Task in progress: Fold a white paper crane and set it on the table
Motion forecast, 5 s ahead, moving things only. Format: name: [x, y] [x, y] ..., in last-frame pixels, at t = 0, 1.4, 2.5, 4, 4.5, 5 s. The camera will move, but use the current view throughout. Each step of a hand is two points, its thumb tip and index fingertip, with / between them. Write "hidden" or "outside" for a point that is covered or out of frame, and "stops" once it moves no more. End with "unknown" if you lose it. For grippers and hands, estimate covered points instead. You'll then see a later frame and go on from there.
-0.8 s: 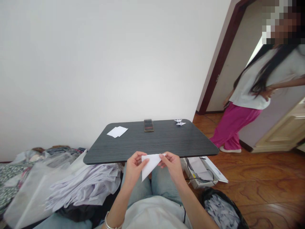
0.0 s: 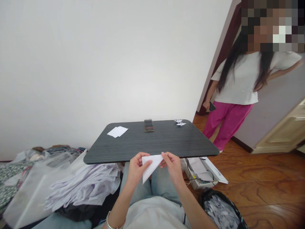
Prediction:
white paper folded into a triangle: [151, 165] [150, 163] [151, 157] [155, 164] stops
left hand: [153, 161]/[149, 157] [151, 159]/[148, 156] [151, 161]/[147, 152] [151, 160]/[148, 156] [147, 156]/[144, 155] [148, 157]/[143, 156]
right hand: [162, 153]/[160, 160] [155, 159]/[155, 161] [158, 157]/[159, 161] stops

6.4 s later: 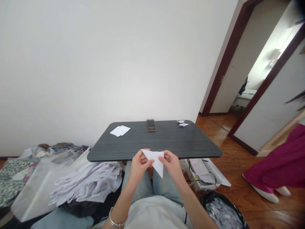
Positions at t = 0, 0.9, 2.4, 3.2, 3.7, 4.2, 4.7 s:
white paper folded into a triangle: [156, 160] [146, 152] [151, 154] [154, 154] stops
left hand: [155, 160]/[150, 151] [150, 155]/[148, 152] [148, 153]/[142, 150] [147, 152]/[144, 151] [145, 151]/[143, 152] [152, 158]/[147, 152] [151, 156]/[146, 152]
right hand: [159, 157]/[159, 157] [153, 166]/[155, 164] [153, 161]/[156, 166] stops

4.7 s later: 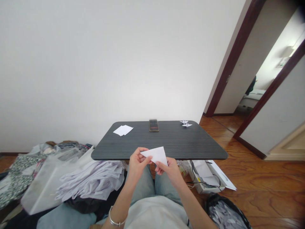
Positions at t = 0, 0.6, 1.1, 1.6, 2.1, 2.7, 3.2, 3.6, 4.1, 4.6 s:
white paper folded into a triangle: [157, 155] [158, 156] [159, 154] [158, 155] [158, 156] [159, 156] [158, 160] [154, 159] [160, 170] [160, 172]
left hand: [153, 156]/[148, 152] [146, 151]/[145, 151] [146, 153]/[145, 151] [153, 156]/[150, 156] [152, 154]/[153, 155] [152, 152]/[150, 156] [158, 158]/[156, 155] [154, 156]/[153, 157] [159, 163]/[157, 169] [159, 165]/[157, 171]
right hand: [156, 162]/[157, 166] [156, 163]/[157, 168] [158, 162]/[159, 167] [157, 161]/[157, 166] [157, 161]/[157, 165] [156, 162]/[155, 164] [159, 158]/[158, 159] [160, 160]/[163, 165] [163, 156]/[163, 160] [164, 155]/[166, 162]

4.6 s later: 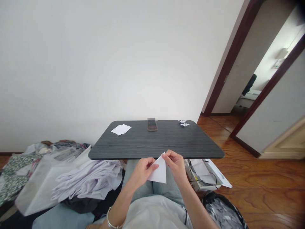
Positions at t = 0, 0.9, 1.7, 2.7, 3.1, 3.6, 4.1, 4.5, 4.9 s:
left hand: [159, 164]/[156, 171] [158, 166]/[156, 172] [158, 165]/[156, 171] [158, 163]/[156, 171] [159, 165]/[154, 173] [156, 163]/[153, 171] [156, 161]/[155, 165] [156, 160]/[156, 165] [153, 160]/[153, 165]
right hand: [163, 155]/[165, 161] [163, 154]/[166, 161] [163, 154]/[163, 158] [159, 158]/[162, 163] [164, 153]/[168, 160] [167, 151]/[166, 154] [159, 156]/[162, 163] [162, 155]/[165, 162] [168, 151]/[170, 158]

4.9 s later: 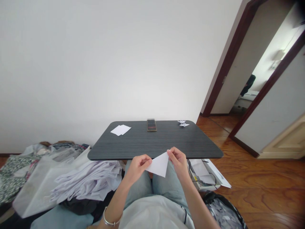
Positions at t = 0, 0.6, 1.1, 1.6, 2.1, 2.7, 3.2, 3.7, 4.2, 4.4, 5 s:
white paper folded into a triangle: [159, 166] [163, 159] [159, 165] [155, 169] [156, 171] [159, 168] [163, 163] [165, 160] [166, 158] [164, 159] [162, 160]
left hand: [153, 160]/[152, 165] [149, 159]/[148, 163] [155, 161]/[154, 168] [157, 159]/[156, 165] [159, 159]/[158, 165] [156, 160]/[155, 166] [151, 161]/[151, 166] [148, 159]/[148, 164] [144, 157]/[146, 157] [149, 161]/[149, 155] [149, 158]/[149, 158]
right hand: [168, 150]/[170, 158] [175, 148]/[175, 154] [166, 152]/[167, 159] [159, 156]/[161, 162] [159, 157]/[162, 163] [166, 152]/[168, 159] [173, 149]/[174, 156] [177, 148]/[177, 153] [179, 147]/[179, 152] [177, 148]/[177, 153] [171, 150]/[172, 156]

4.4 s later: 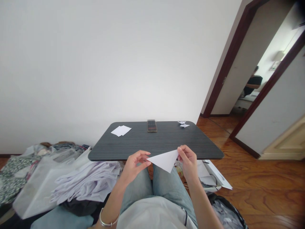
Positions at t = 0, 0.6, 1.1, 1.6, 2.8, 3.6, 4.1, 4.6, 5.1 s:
white paper folded into a triangle: [165, 160] [163, 161] [161, 160] [156, 165] [155, 167] [153, 167] [152, 166] [152, 170] [155, 165]
left hand: [150, 162]/[150, 156] [150, 158]/[150, 158] [148, 156]/[148, 156] [154, 164]/[156, 159] [154, 163]/[153, 166] [150, 165]/[148, 169] [149, 163]/[148, 166] [154, 162]/[154, 166] [144, 160]/[144, 164]
right hand: [178, 148]/[179, 154] [172, 151]/[173, 156] [171, 151]/[169, 157] [163, 155]/[164, 159] [158, 163]/[157, 167] [165, 164]/[165, 168] [161, 162]/[160, 164] [158, 161]/[159, 166] [166, 155]/[168, 161]

